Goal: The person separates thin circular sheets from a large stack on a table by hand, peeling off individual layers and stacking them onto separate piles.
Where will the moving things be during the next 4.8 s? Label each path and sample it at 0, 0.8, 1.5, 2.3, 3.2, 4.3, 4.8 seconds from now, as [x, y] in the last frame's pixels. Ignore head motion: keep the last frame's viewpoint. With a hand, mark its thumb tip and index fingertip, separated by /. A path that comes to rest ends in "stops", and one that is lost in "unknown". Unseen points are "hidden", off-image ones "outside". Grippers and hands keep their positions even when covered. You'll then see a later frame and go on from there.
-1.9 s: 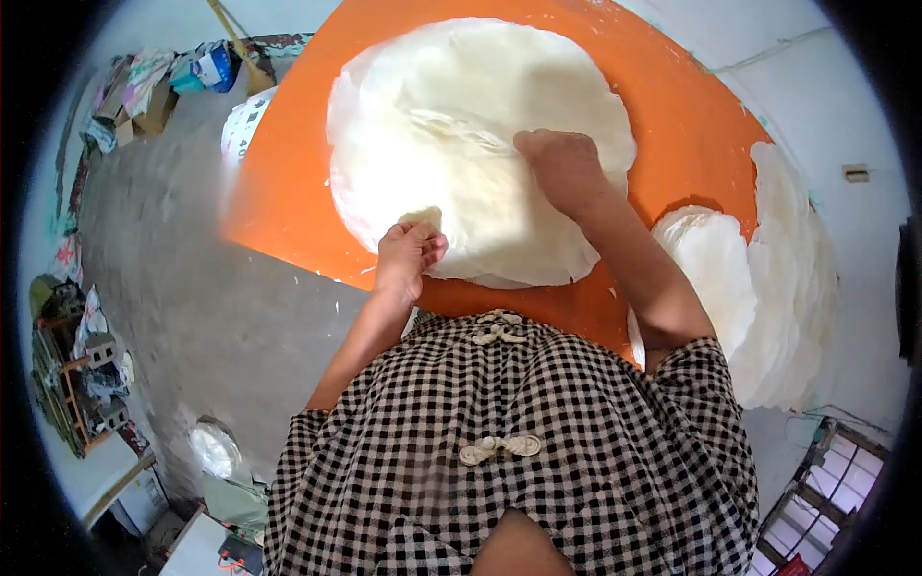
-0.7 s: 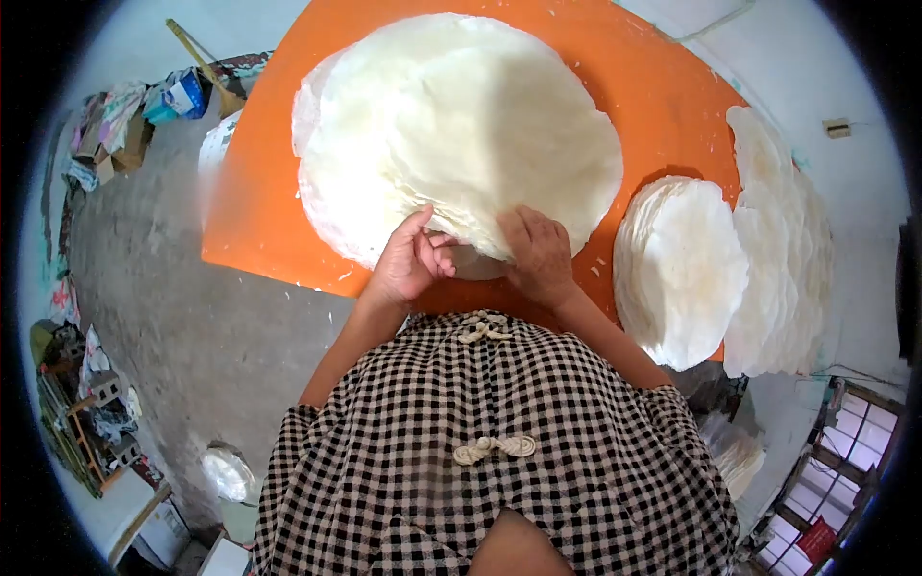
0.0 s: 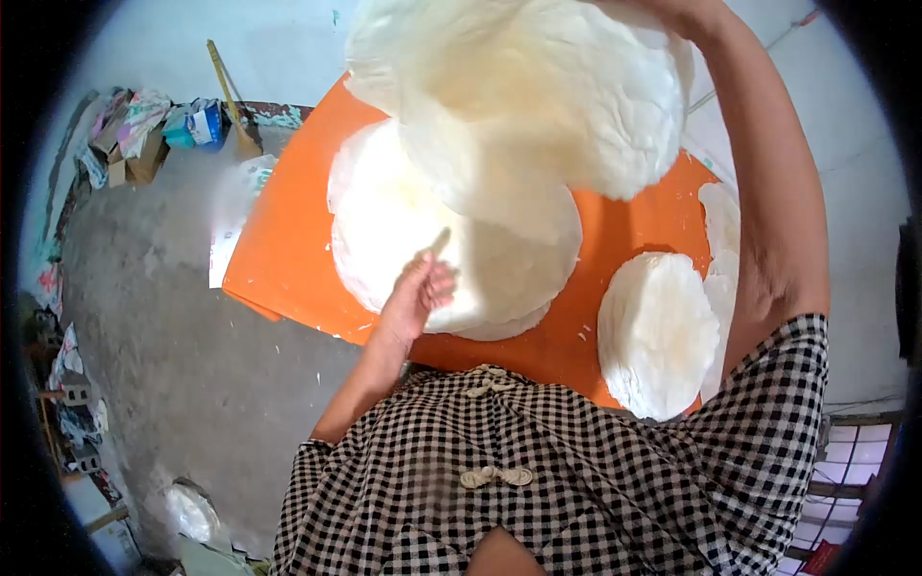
bunch of thin round white sheets: [519, 94] [586, 98] [327, 229] [298, 258] [466, 171] [525, 227] [668, 224]
thin round white sheet: [439, 216] [388, 208] [366, 299] hidden hidden hidden hidden
left hand: [422, 253]/[441, 259] [368, 263]/[389, 266] [360, 307]/[366, 312] [356, 314]/[362, 310] [381, 238]/[395, 231] [412, 238]/[412, 239] [504, 140]/[516, 140]
right hand: outside [613, 0]/[625, 0] [402, 279]/[402, 277] [376, 318]/[369, 303] [597, 169]/[592, 161] [551, 281]/[544, 276] [686, 198]/[676, 184]

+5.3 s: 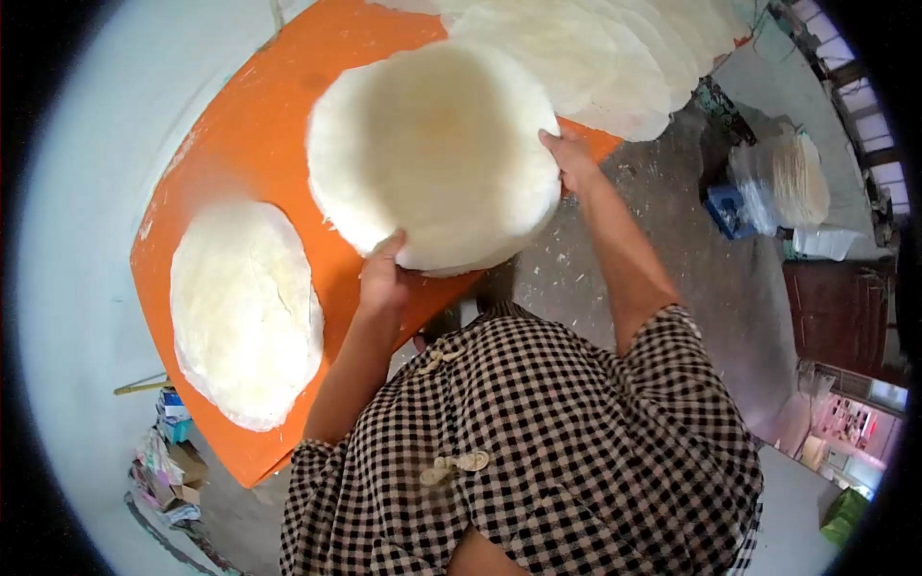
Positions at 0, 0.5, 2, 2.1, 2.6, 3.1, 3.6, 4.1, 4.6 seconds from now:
bunch of thin round white sheets: [432, 156] [463, 151] [292, 183] [260, 225] [196, 200] stops
bunch of thin round white sheets: [245, 310] [245, 310] [245, 310] [245, 310] [264, 272] [252, 291] [279, 286] [265, 281] [198, 207]
left hand: [394, 225]/[403, 222] [399, 240]/[407, 243] [347, 218]/[326, 189] [325, 291]/[309, 273] [277, 430]/[283, 424] [265, 415]/[266, 420] [274, 406]/[276, 393] [245, 387]/[259, 375] [268, 357]/[275, 351]
right hand: [538, 129]/[537, 127] [543, 133]/[534, 132] [420, 245]/[413, 202] [386, 265]/[365, 224] [258, 340]/[237, 324] [148, 281]/[159, 273] [301, 351]/[293, 350] [280, 375]/[269, 359] [172, 251]/[173, 254]

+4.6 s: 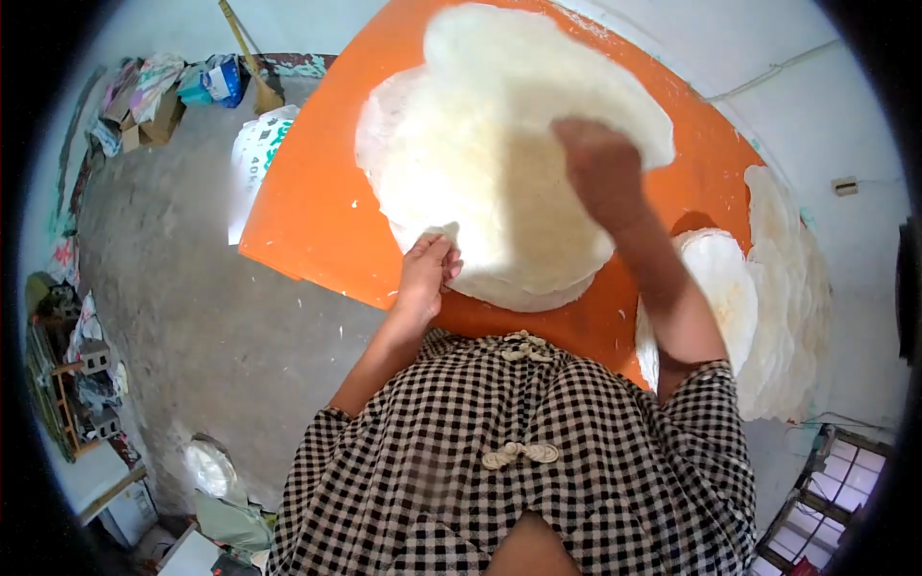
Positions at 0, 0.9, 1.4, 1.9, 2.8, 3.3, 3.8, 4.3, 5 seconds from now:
bunch of thin round white sheets: [540, 94] [516, 169] [537, 114] [528, 147] [517, 141] [476, 141] [481, 146] [484, 51] [524, 194]
left hand: [443, 239]/[450, 242] [474, 230]/[484, 237] [457, 215]/[456, 215] [456, 198]/[460, 204] [462, 214]/[472, 223] [410, 230]/[409, 230] [412, 208]/[413, 211] [428, 242]/[429, 247] [462, 260]/[467, 253]
right hand: [574, 143]/[571, 143] [533, 266]/[538, 255] [534, 168]/[533, 166] [526, 217]/[522, 215] [572, 142]/[575, 148] [482, 212]/[476, 208] [482, 236]/[482, 217] [563, 89]/[566, 88] [511, 280]/[512, 261]

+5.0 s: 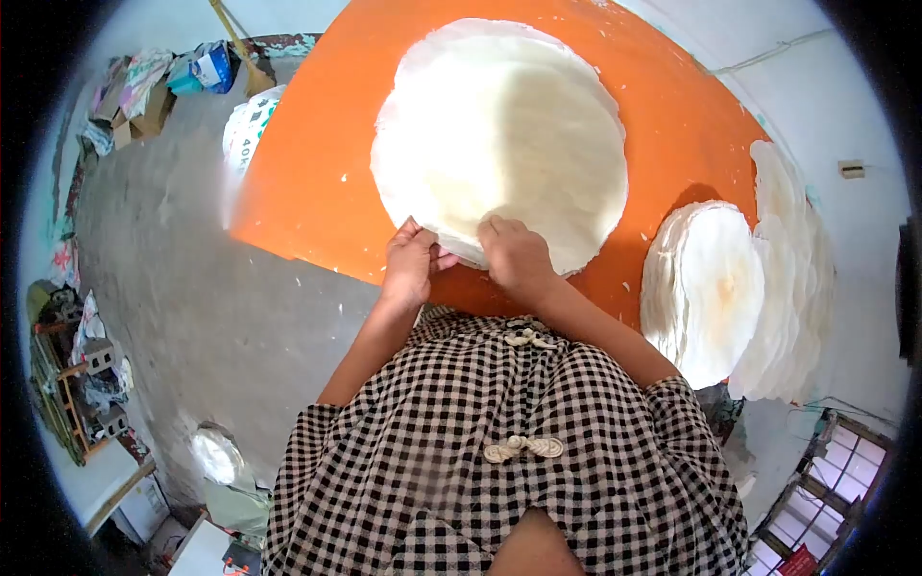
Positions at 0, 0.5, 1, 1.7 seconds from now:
bunch of thin round white sheets: [501, 158] [531, 140] [517, 95] [517, 118]
left hand: [436, 230]/[441, 222] [429, 209]/[443, 204] [437, 179]/[442, 179] [445, 179]/[451, 181]
right hand: [488, 249]/[489, 229] [539, 183]/[551, 185] [518, 151]/[516, 153] [518, 201]/[518, 195]

